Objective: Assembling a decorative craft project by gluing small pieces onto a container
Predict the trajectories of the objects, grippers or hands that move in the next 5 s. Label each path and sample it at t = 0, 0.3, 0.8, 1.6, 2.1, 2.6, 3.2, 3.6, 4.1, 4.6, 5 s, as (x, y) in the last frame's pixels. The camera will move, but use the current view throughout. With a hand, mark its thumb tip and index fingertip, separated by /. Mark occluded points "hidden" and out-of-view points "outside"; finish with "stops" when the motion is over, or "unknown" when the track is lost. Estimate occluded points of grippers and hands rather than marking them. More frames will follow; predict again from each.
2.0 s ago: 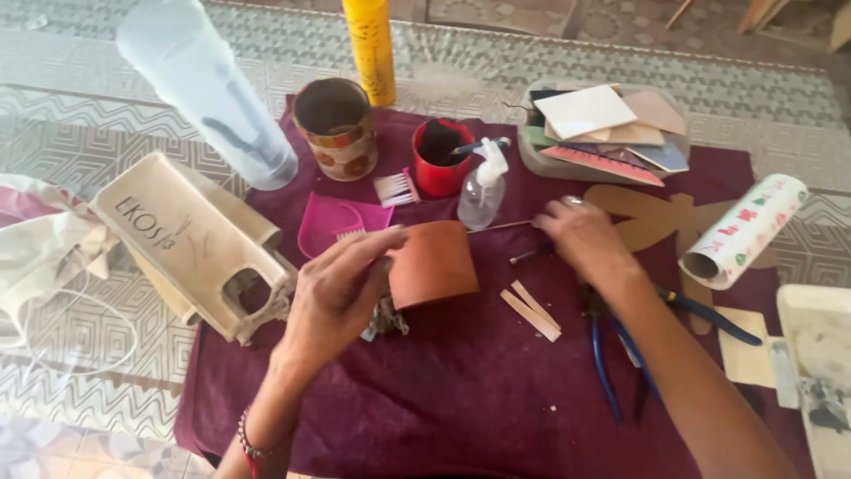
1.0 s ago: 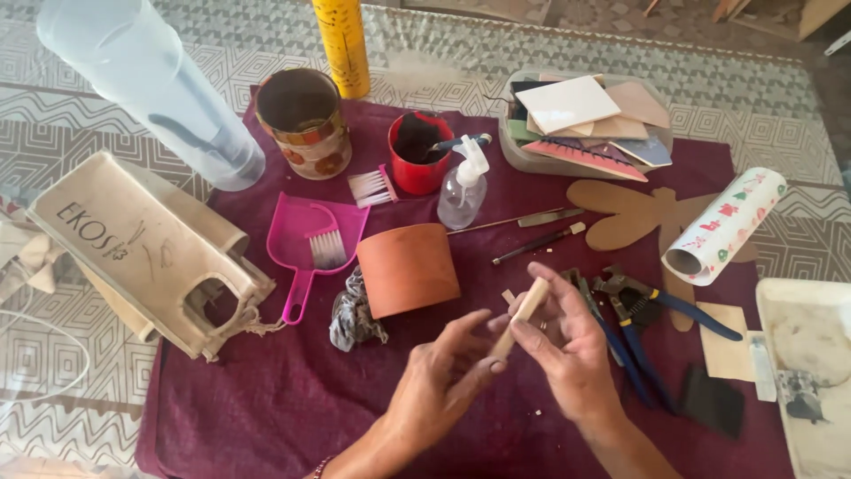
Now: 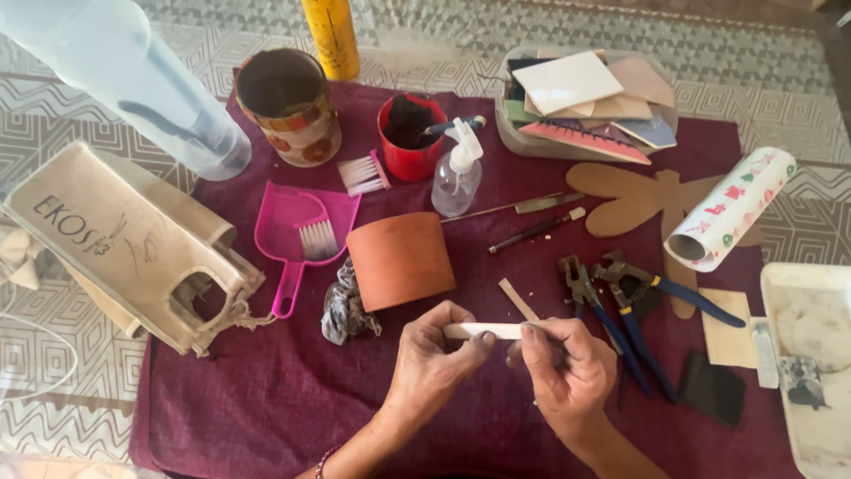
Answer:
wider cream tile strip: (489, 331) (501, 326) (325, 243) (303, 155) (296, 148) (290, 157) (299, 175) (283, 181) (282, 183) (296, 188) (299, 184)
left hand: (492, 336)/(472, 344) (484, 342)/(479, 336) (375, 269)/(370, 245) (368, 240)/(364, 225) (368, 241)/(366, 229) (360, 244)/(360, 233) (365, 257)/(366, 248) (364, 265)/(365, 253) (365, 239)/(380, 220) (387, 225)/(415, 208) (388, 229)/(405, 207)
right hand: (528, 331)/(529, 336) (541, 322)/(538, 330) (449, 242)/(447, 225) (436, 220)/(435, 211) (439, 219)/(435, 209) (432, 227)/(430, 224) (439, 242)/(441, 238) (435, 247)/(436, 243) (413, 302)/(418, 274) (409, 303)/(407, 284) (408, 300)/(408, 280)

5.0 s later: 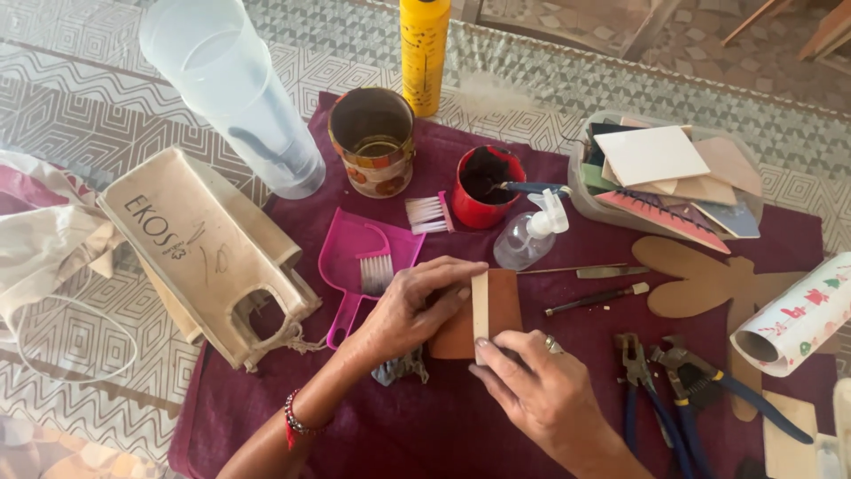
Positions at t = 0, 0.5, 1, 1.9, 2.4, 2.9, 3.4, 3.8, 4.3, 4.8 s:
wider cream tile strip: (480, 317) (487, 320) (484, 318) (484, 320) (488, 315) (489, 316) (490, 317) (490, 317) (489, 313) (678, 303)
right hand: (474, 361)/(480, 344) (483, 370)/(493, 338) (485, 368)/(490, 340) (478, 370)/(498, 338) (491, 362)/(495, 332) (484, 365)/(494, 334) (484, 364)/(492, 329) (484, 366)/(492, 330) (491, 363)/(494, 332) (699, 341)/(708, 336)

